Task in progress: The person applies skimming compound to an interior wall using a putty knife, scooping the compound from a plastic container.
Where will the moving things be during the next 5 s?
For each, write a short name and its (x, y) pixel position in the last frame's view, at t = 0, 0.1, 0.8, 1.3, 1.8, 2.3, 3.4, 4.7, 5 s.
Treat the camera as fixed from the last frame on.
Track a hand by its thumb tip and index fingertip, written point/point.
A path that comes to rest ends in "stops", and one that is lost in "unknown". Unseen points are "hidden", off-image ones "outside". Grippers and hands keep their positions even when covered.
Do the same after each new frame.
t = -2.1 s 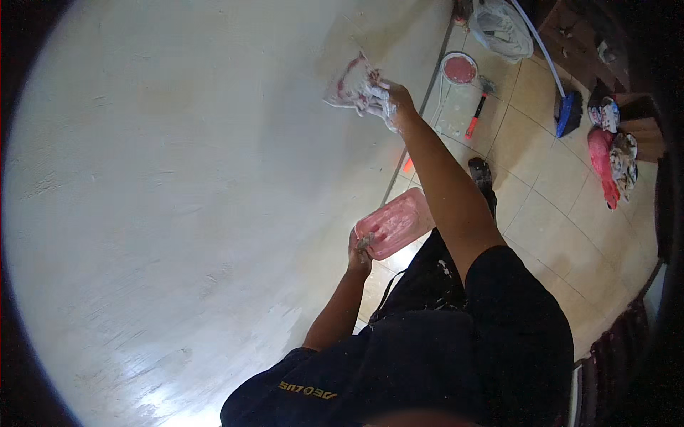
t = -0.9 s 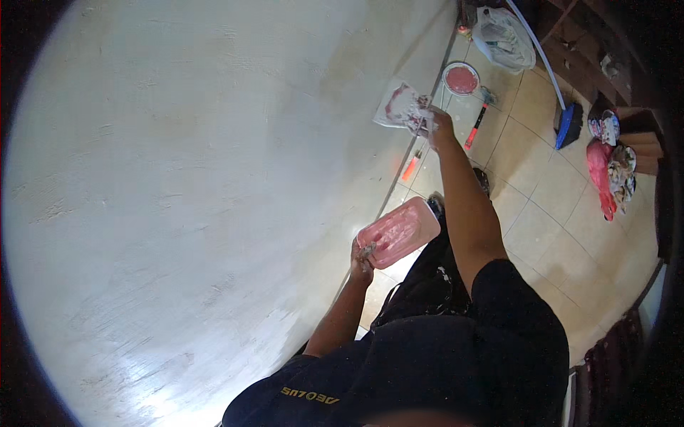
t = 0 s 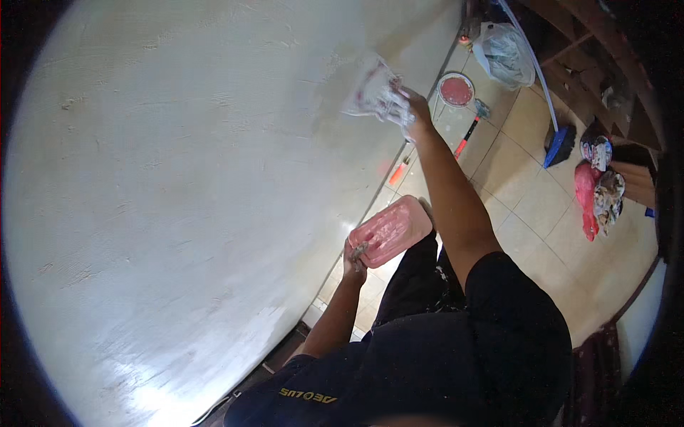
red putty knife smeared with compound: (371, 89) (396, 118) (430, 147) (410, 155) (382, 106) (408, 145) (393, 75) (393, 118) (401, 50)
right hand: (397, 91)/(390, 88) (413, 113)/(407, 109) (453, 175)/(439, 157) (443, 150)/(433, 131) (407, 91)/(409, 99) (422, 139)/(409, 135) (408, 97)/(397, 93) (413, 130)/(405, 126) (426, 83)/(412, 75)

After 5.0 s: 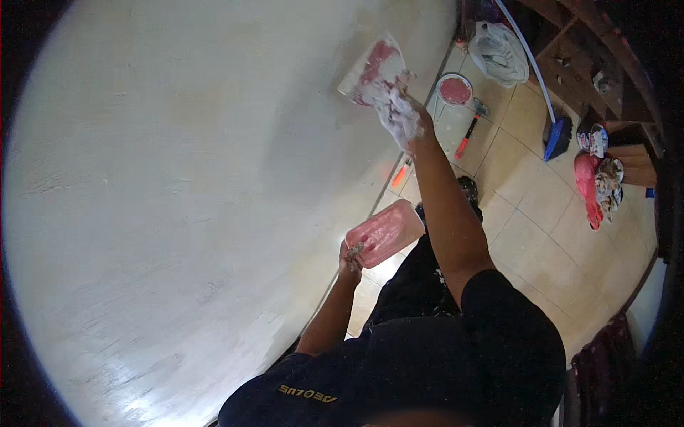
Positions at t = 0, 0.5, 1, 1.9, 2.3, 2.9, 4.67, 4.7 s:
pink plastic container: (385, 233) (385, 232) (386, 223) (439, 208) (392, 260) (375, 327) (414, 319) (407, 321)
red putty knife smeared with compound: (375, 73) (401, 121) (391, 147) (467, 258) (458, 289) (440, 314) (497, 295) (499, 293)
left hand: (357, 244)/(355, 230) (360, 243)/(356, 228) (350, 241)/(353, 228) (387, 245)/(411, 213) (342, 289)/(365, 254) (353, 343)/(355, 315) (385, 340)/(391, 310) (380, 342)/(384, 312)
right hand: (400, 101)/(388, 95) (416, 136)/(409, 131) (408, 146)/(406, 149) (502, 276)/(491, 266) (500, 307)/(484, 304) (467, 330)/(463, 316) (517, 296)/(525, 281) (517, 294)/(524, 278)

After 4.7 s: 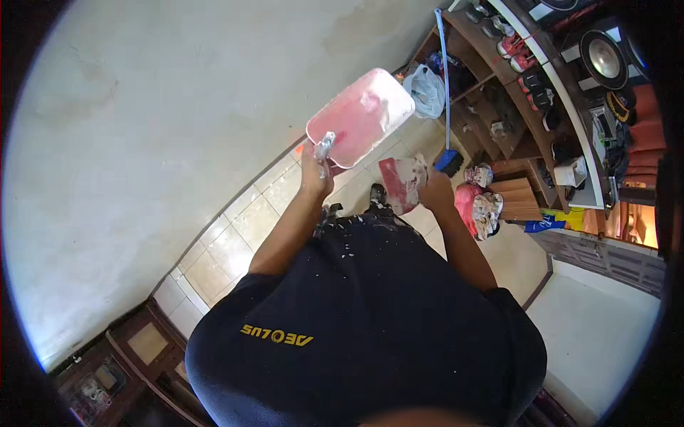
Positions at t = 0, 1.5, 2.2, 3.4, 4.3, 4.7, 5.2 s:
pink plastic container: (360, 117) (354, 143) (345, 146) (335, 128) (380, 83) (374, 95) (370, 97)
red putty knife smeared with compound: (403, 183) (424, 139) (374, 167) (397, 93) (425, 48) (404, 41) (398, 49)
left hand: (332, 133)/(332, 125) (334, 149)/(317, 129) (332, 143)/(313, 134) (306, 130)/(304, 131) (357, 83)/(352, 82) (355, 92)/(346, 94) (354, 93)/(342, 98)
right hand: (419, 179)/(424, 173) (437, 136)/(449, 128) (377, 159)/(389, 150) (415, 114)/(403, 103) (426, 58)/(424, 54) (406, 42)/(405, 41) (403, 49)/(400, 49)

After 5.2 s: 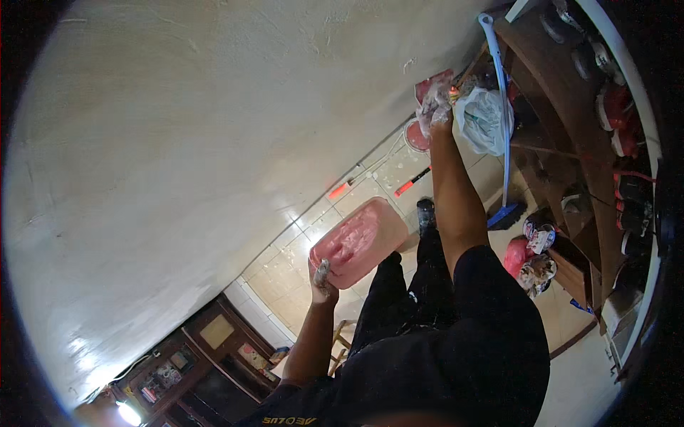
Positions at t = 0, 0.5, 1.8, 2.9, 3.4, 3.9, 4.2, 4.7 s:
red putty knife smeared with compound: (433, 90) (431, 86) (405, 90) (386, 69) (411, 48) (405, 83) (380, 70) (445, 188)
right hand: (439, 89)/(437, 88) (431, 90)/(431, 84) (401, 93)/(409, 89) (392, 80)/(398, 72) (413, 78)/(408, 65) (414, 102)/(409, 94) (396, 86)/(389, 83) (457, 191)/(447, 185)

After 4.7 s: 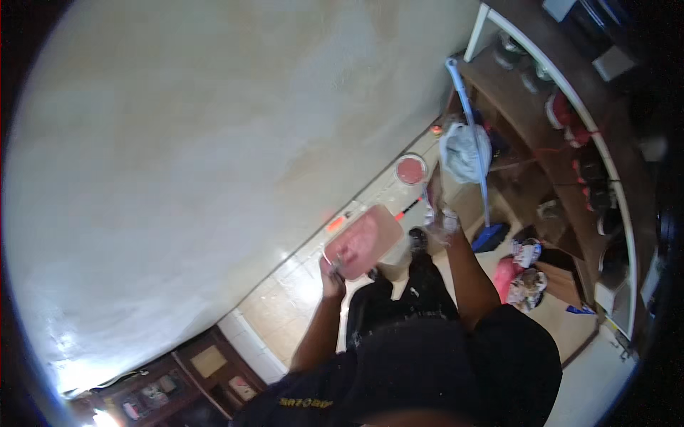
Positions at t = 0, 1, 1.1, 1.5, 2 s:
pink plastic container: (363, 241) (336, 243) (325, 255) (317, 288) (317, 299)
red putty knife smeared with compound: (430, 202) (412, 222) (423, 225) (339, 301) (317, 315)
left hand: (332, 257)/(335, 244) (301, 262)/(309, 244) (294, 272)/(298, 253) (284, 290)/(289, 268) (282, 299)/(286, 276)
right hand: (440, 203)/(432, 199) (436, 248)/(426, 229) (448, 255)/(440, 229) (370, 329)/(373, 314) (339, 328)/(340, 318)

